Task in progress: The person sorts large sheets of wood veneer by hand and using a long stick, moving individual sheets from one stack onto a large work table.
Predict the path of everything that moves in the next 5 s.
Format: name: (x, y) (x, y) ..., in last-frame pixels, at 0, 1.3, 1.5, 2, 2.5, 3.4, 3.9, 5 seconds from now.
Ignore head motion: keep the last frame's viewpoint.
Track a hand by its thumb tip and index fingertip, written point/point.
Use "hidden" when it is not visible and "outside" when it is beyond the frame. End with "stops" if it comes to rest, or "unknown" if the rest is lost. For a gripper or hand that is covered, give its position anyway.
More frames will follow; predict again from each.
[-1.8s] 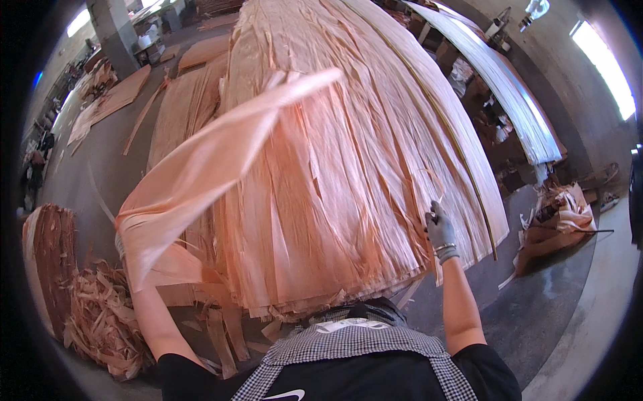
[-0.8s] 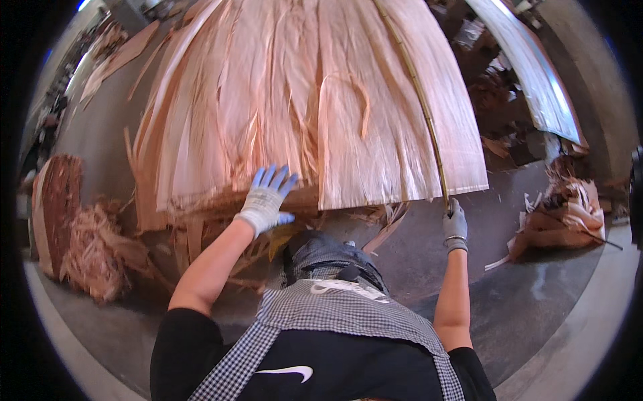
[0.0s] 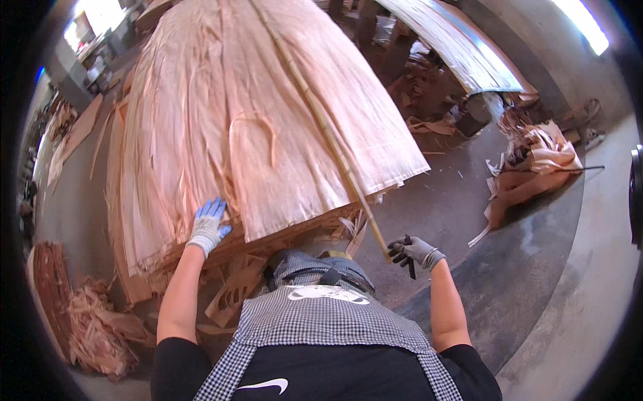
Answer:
long bamboo stick: (320, 115) (312, 57) (306, 34) (367, 207) (414, 198) (553, 22) (537, 61) hidden
large wood veneer sheet: (306, 115) (316, 72) (324, 89) (282, 105) (294, 98) (364, 43) (377, 49) (347, 52)
torn veneer strip: hidden hidden hidden hidden (207, 143) (227, 128) (164, 81) (169, 134)
left hand: (228, 229)/(222, 203) (364, 109)/(350, 110) (316, 127)/(314, 127) (227, 177)/(233, 176) (271, 211)/(276, 216) (252, 192)/(245, 188) (109, 134)/(111, 134) (188, 228)/(169, 226)
right hand: (395, 246)/(390, 247) (369, 163)/(362, 146) (382, 201)/(380, 189) (365, 218)/(362, 217) (399, 159)/(401, 164) outside/(512, 3) (513, 28)/(506, 37) (473, 120)/(479, 126)

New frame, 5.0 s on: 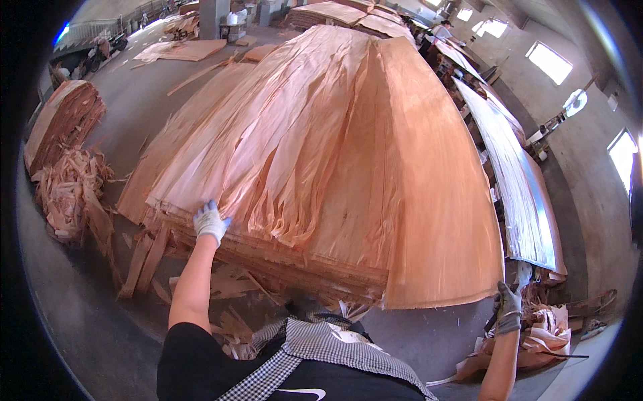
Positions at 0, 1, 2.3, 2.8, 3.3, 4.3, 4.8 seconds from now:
large wood veneer sheet: (442, 175) (475, 190) (468, 227) (472, 222) (472, 209) (483, 253) (504, 269)
torn veneer strip: (271, 135) (249, 125) hidden hidden hidden hidden hidden
bunch of wrinkled veneer sheets: (306, 145) (306, 145) (333, 165) (361, 136) (293, 164) (327, 148) (327, 148)
left hand: (228, 217)/(214, 201) (193, 174)/(188, 166) (285, 190)/(293, 183) (310, 120)/(317, 113) (271, 245)/(287, 223) (280, 219)/(278, 210) (444, 306)/(443, 296)
right hand: (501, 282)/(504, 289) (510, 311)/(511, 317) (492, 336)/(491, 342) (497, 339)/(496, 345) (500, 331)/(499, 336) (501, 354)/(499, 358) (510, 351)/(510, 353)

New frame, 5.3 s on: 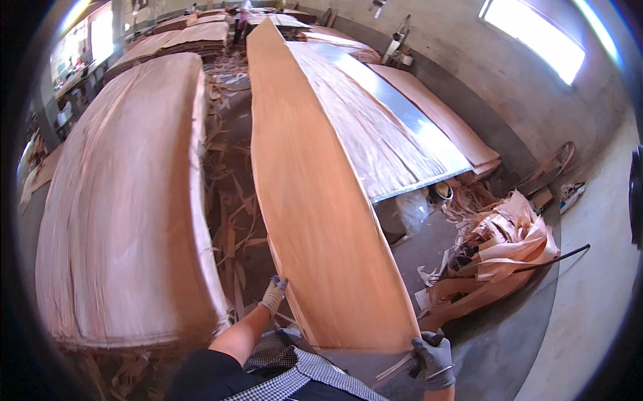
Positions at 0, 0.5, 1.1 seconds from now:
large wood veneer sheet: (311, 190) (400, 156) (421, 125)
left hand: (286, 280)/(284, 277) (366, 218)/(374, 222) (406, 171)/(403, 172)
right hand: (415, 340)/(414, 339) (476, 235)/(476, 238) (471, 174)/(474, 177)

